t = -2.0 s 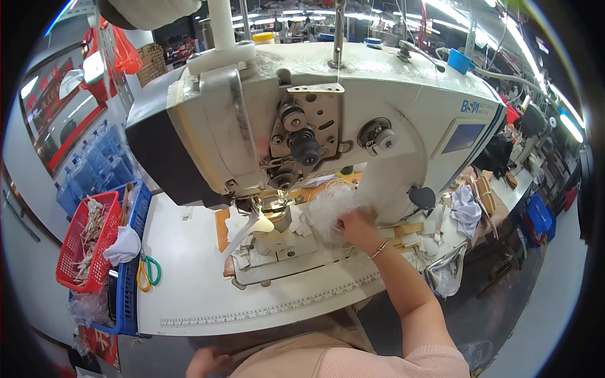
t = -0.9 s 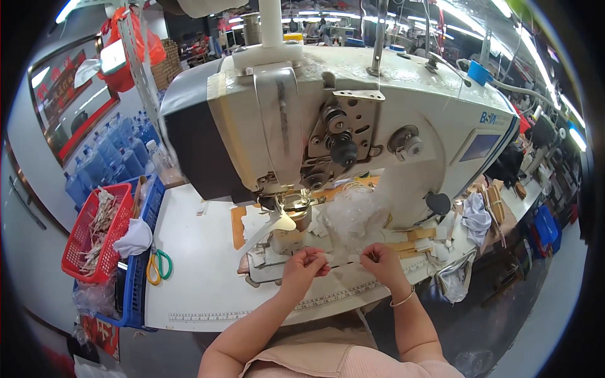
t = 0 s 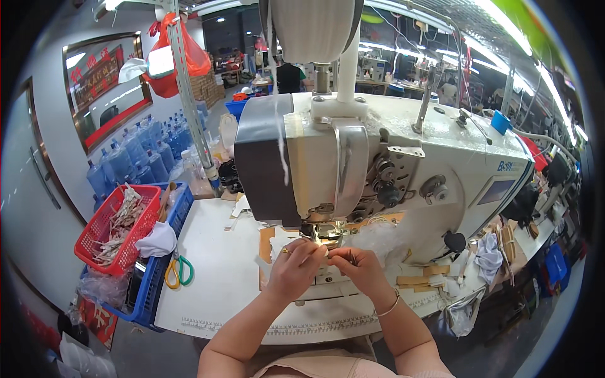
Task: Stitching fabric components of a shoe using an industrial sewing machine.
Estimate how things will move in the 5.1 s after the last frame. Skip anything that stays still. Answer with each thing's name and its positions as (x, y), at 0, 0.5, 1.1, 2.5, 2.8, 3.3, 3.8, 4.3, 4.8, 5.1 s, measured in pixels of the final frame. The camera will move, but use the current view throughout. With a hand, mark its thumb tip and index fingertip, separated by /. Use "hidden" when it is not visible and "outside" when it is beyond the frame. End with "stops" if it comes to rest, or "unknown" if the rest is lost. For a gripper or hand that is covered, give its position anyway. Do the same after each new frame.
beige Y-shaped shoe strap piece: (320, 250) (319, 249) (321, 249) (309, 239) (311, 239) (311, 240) (292, 267) (320, 268) (335, 258) (339, 262)
small dark thread snips: (352, 259) (347, 258) (348, 265) (359, 280) (358, 282) (359, 287) (357, 285) (362, 266) hidden hidden
left hand: (316, 257)/(322, 248) (312, 262)/(323, 253) (314, 260)/(322, 253) (306, 243)/(305, 240) (306, 245)/(305, 240) (306, 247)/(306, 241) (304, 243)/(304, 239) (305, 244)/(303, 242) (305, 244)/(305, 240) (309, 242)/(310, 238)
right hand: (334, 258)/(330, 255) (329, 257)/(324, 256) (331, 255)/(325, 258) (344, 269)/(342, 274) (343, 271)/(341, 278) (344, 276)/(341, 279) (343, 272)/(340, 276) (361, 242)/(350, 243) (356, 266)/(358, 254) (532, 192)/(527, 188)

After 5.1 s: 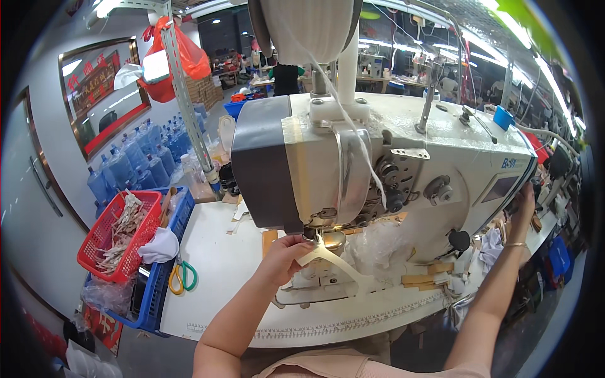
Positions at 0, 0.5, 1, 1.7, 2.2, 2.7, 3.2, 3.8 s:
beige Y-shaped shoe strap piece: (340, 264) (337, 265) (346, 256) (342, 246) (323, 246) (327, 239) (319, 239) (317, 237)
small dark thread snips: hidden hidden hidden (382, 287) (374, 294) (359, 284) (336, 258) (334, 258)
left hand: (309, 245)/(310, 241) (310, 247)/(309, 244) (307, 243)/(309, 237) (300, 223)/(300, 220) (300, 234)/(299, 231) (302, 242)/(301, 238) (306, 244)/(303, 239) (308, 240)/(304, 236)
right hand: (531, 185)/(526, 181) (525, 180)/(518, 178) (500, 217)/(503, 211) (371, 271)/(371, 267) (360, 276)/(359, 271) (345, 271)/(344, 262) (340, 257)/(330, 240) (339, 261)/(326, 244)

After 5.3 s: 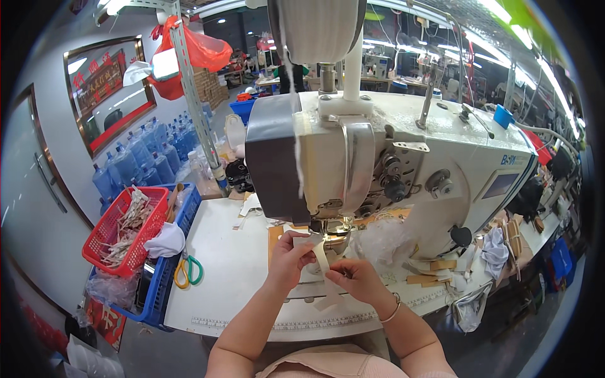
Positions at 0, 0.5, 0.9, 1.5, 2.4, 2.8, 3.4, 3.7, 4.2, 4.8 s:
beige Y-shaped shoe strap piece: (322, 263) (336, 255) (335, 257) (330, 264) (320, 239) (314, 242) (313, 246) (322, 251) (323, 243) (315, 246)
small dark thread snips: (346, 273) (363, 257) (354, 252) (340, 244) (341, 253) (343, 254) (344, 255) stops
left hand: (309, 242)/(305, 235) (315, 247)/(308, 240) (314, 236)/(309, 231) (322, 292)/(331, 285) (307, 237)/(312, 235) (307, 234)/(309, 233) (297, 242)/(307, 235) (310, 249)/(318, 246) (310, 243)/(318, 239) (304, 233)/(309, 229)
right hand: (330, 274)/(330, 272) (345, 262)/(344, 263) (338, 258)/(338, 261) (342, 249)/(337, 237) (344, 255)/(331, 240) (343, 255)/(331, 240) (342, 256)/(331, 239) (343, 253)/(332, 239) (340, 250)/(333, 239) (343, 256)/(332, 238)

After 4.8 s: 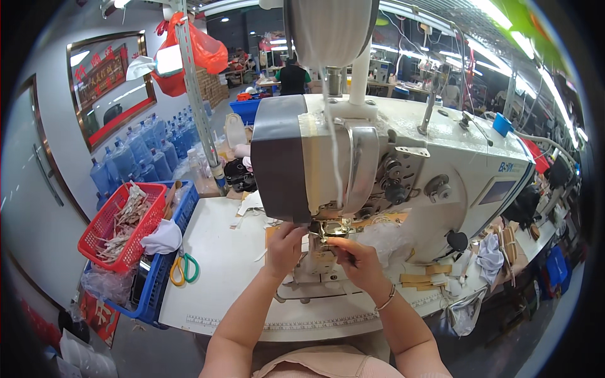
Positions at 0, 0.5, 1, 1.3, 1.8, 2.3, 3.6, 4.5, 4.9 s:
beige Y-shaped shoe strap piece: (313, 248) (316, 246) (327, 260) (332, 255) (326, 254) (325, 258) (314, 238) (277, 252) (279, 260)
small dark thread snips: (346, 257) (347, 260) (354, 265) (362, 256) (356, 261) (350, 266) hidden (303, 290) (297, 289)
left hand: (302, 235)/(307, 230) (304, 245)/(305, 239) (313, 251)/(308, 248) (317, 252)/(312, 248) (311, 240)/(306, 231) (320, 284)/(328, 277) (308, 230)/(311, 223) (259, 270)/(262, 267) (275, 290)/(276, 284)
right hand: (341, 259)/(331, 240) (340, 259)/(331, 240) (338, 267)/(335, 265) (345, 259)/(344, 261) (331, 262)/(333, 263) (335, 269)/(332, 268) (320, 305)/(317, 307) (288, 293)/(287, 290) (288, 290)/(289, 287)

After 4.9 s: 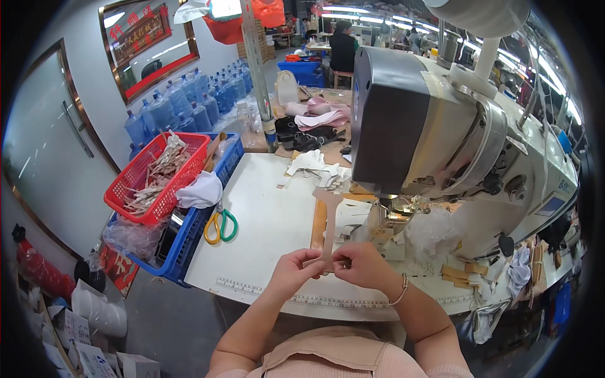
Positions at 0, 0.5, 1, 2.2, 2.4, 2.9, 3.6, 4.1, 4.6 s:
beige Y-shaped shoe strap piece: (330, 230) (296, 234) (297, 244) (300, 250) (303, 248) (307, 252) (302, 261) (311, 258) (322, 261)
small dark thread snips: (344, 264) (339, 260) (342, 257) (341, 267) (342, 266) (345, 270) (345, 270) (344, 271) (343, 280)
left hand: (320, 262)/(321, 255) (316, 258)/(314, 256) (324, 267)/(322, 264) (327, 270)/(324, 268) (326, 270)/(325, 267) (323, 271)/(323, 265) (329, 274)/(328, 265) (329, 274)/(331, 267) (334, 282)/(338, 280)
right hand: (335, 264)/(336, 260) (341, 268)/(340, 248) (340, 264)/(342, 248) (340, 273)/(340, 257) (339, 272)/(340, 255) (346, 276)/(346, 260) (347, 276)/(348, 259) (348, 278)/(348, 263) (349, 287)/(344, 276)

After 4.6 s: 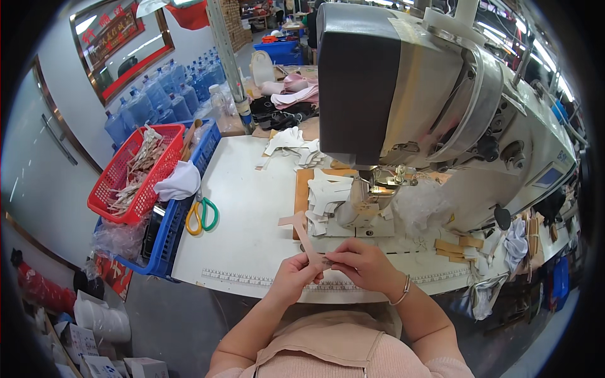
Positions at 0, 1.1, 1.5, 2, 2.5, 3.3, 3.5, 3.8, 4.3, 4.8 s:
small dark thread snips: (330, 261) (329, 261) (342, 254) (343, 256) (349, 262) (344, 265) (342, 265) (350, 258) (341, 256) (334, 255)
left hand: (320, 264)/(325, 261) (321, 265)/(325, 262) (322, 264)/(326, 259) (320, 265)/(325, 261) (322, 266)/(326, 259) (322, 267)/(323, 259) (324, 269)/(326, 260) (318, 264)/(323, 260) (313, 260)/(317, 252) (315, 262)/(321, 256)
right hand: (336, 268)/(330, 256) (334, 268)/(328, 256) (341, 260)/(340, 247) (343, 249)/(344, 251) (336, 262)/(334, 258) (335, 261)/(337, 257) (335, 261)/(338, 258) (336, 257)/(340, 255) (341, 266)/(340, 241) (335, 261)/(334, 244)

